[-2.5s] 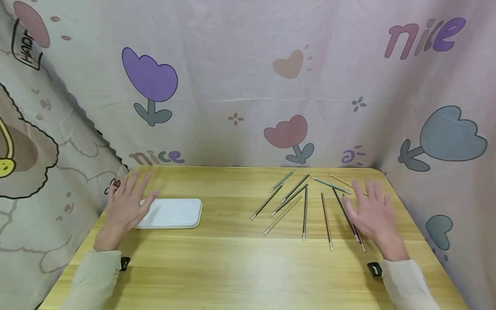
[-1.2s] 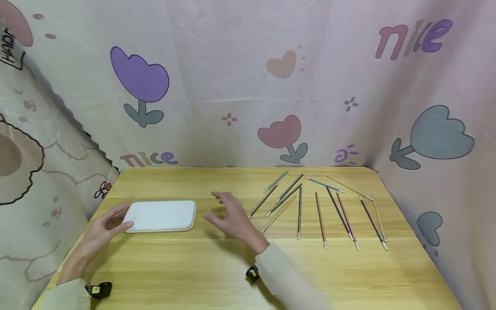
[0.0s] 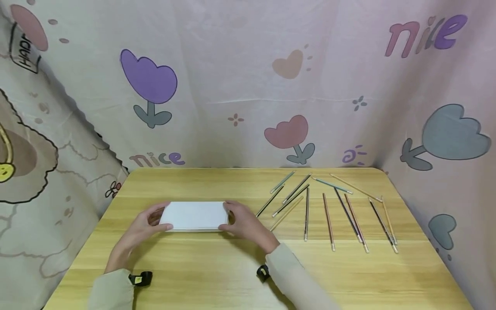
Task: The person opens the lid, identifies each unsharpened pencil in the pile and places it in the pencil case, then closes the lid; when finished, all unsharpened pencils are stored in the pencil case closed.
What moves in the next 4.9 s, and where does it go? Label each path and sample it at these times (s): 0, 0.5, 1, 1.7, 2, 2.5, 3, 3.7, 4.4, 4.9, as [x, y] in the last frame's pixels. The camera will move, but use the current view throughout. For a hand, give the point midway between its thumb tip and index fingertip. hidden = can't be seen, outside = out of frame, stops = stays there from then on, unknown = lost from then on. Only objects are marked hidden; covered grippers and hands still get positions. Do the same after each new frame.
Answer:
white pencil case: [195, 216] [221, 215] [240, 214] [247, 215] [247, 214] [247, 213] [246, 213] [246, 205] stops
dark pencil with eraser: [269, 203] [269, 203] [283, 192] [281, 196] stops
left hand: [162, 215] [187, 217] [210, 214] [222, 216] [224, 216] [223, 215] [221, 215] [219, 215] stops
right hand: [214, 219] [242, 217] [261, 216] [259, 217] [260, 216] [259, 215] [263, 199] [274, 184] [273, 184] [272, 188]

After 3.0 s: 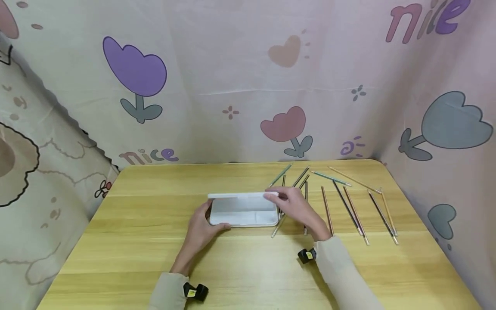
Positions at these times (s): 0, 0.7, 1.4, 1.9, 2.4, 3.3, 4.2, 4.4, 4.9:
white pencil case: [244, 209] [244, 202] stops
right hand: [261, 195] [272, 178] [271, 179] [270, 183] [271, 181] [328, 185] [350, 203] [351, 205] [358, 202]

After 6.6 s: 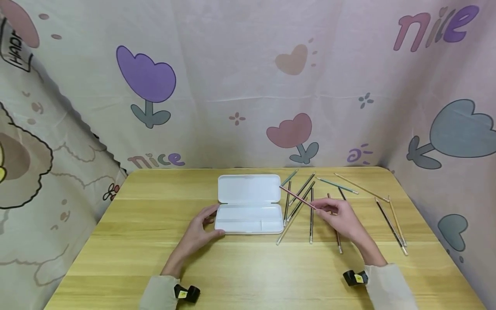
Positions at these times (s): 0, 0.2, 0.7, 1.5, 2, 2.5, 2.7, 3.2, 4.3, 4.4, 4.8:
red pencil with eraser: [305, 202] [298, 204] [275, 203] [249, 214] stops
dark blue pencil with eraser: [346, 201] [346, 201] [346, 201] [346, 201] [346, 201] [346, 201] [346, 201] [346, 201] [353, 216] [353, 215] [354, 210]
right hand: [311, 210] [303, 211] [281, 207] [254, 215] [253, 217] [261, 210] [267, 208] [301, 204] [349, 215] [350, 216] [352, 212]

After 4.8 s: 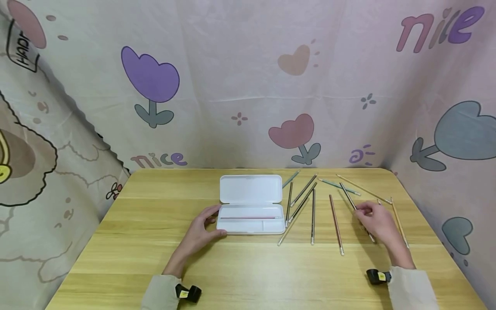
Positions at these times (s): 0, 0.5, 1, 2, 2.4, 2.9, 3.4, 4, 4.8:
dark blue pencil with eraser: [357, 212] [345, 203] [318, 201] [267, 206] [254, 211] [250, 215] stops
right hand: [354, 213] [346, 207] [324, 207] [275, 208] [263, 212] [260, 216] [263, 210] [317, 208] [333, 224]

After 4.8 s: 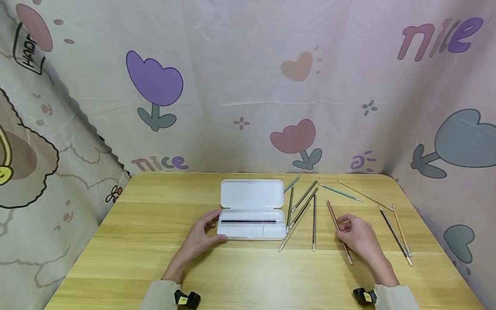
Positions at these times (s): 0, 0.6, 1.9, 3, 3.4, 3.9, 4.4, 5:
red pencil with eraser: [339, 232] [321, 205] [257, 217] [252, 219] stops
dark pencil with eraser: [315, 221] [315, 221] [315, 221] [315, 221] [315, 221] [322, 225] [318, 213] [287, 216]
right hand: [335, 230] [324, 213] [268, 218] [276, 215] [304, 216] [318, 224] [315, 218] [291, 220]

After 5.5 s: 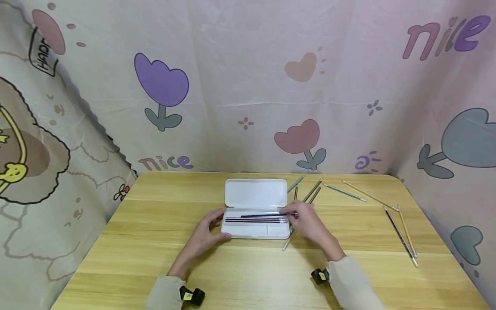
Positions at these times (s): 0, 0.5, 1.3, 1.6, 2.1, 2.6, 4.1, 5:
dark pencil with eraser: [270, 214] [254, 216] stops
yellow pencil with eraser: [298, 225] [298, 225] [298, 225] [298, 225] [300, 226] [317, 226] [314, 204] [279, 215]
right hand: [279, 216] [265, 218] [268, 217] [283, 215] [291, 235] [311, 233] [320, 211] [291, 215]

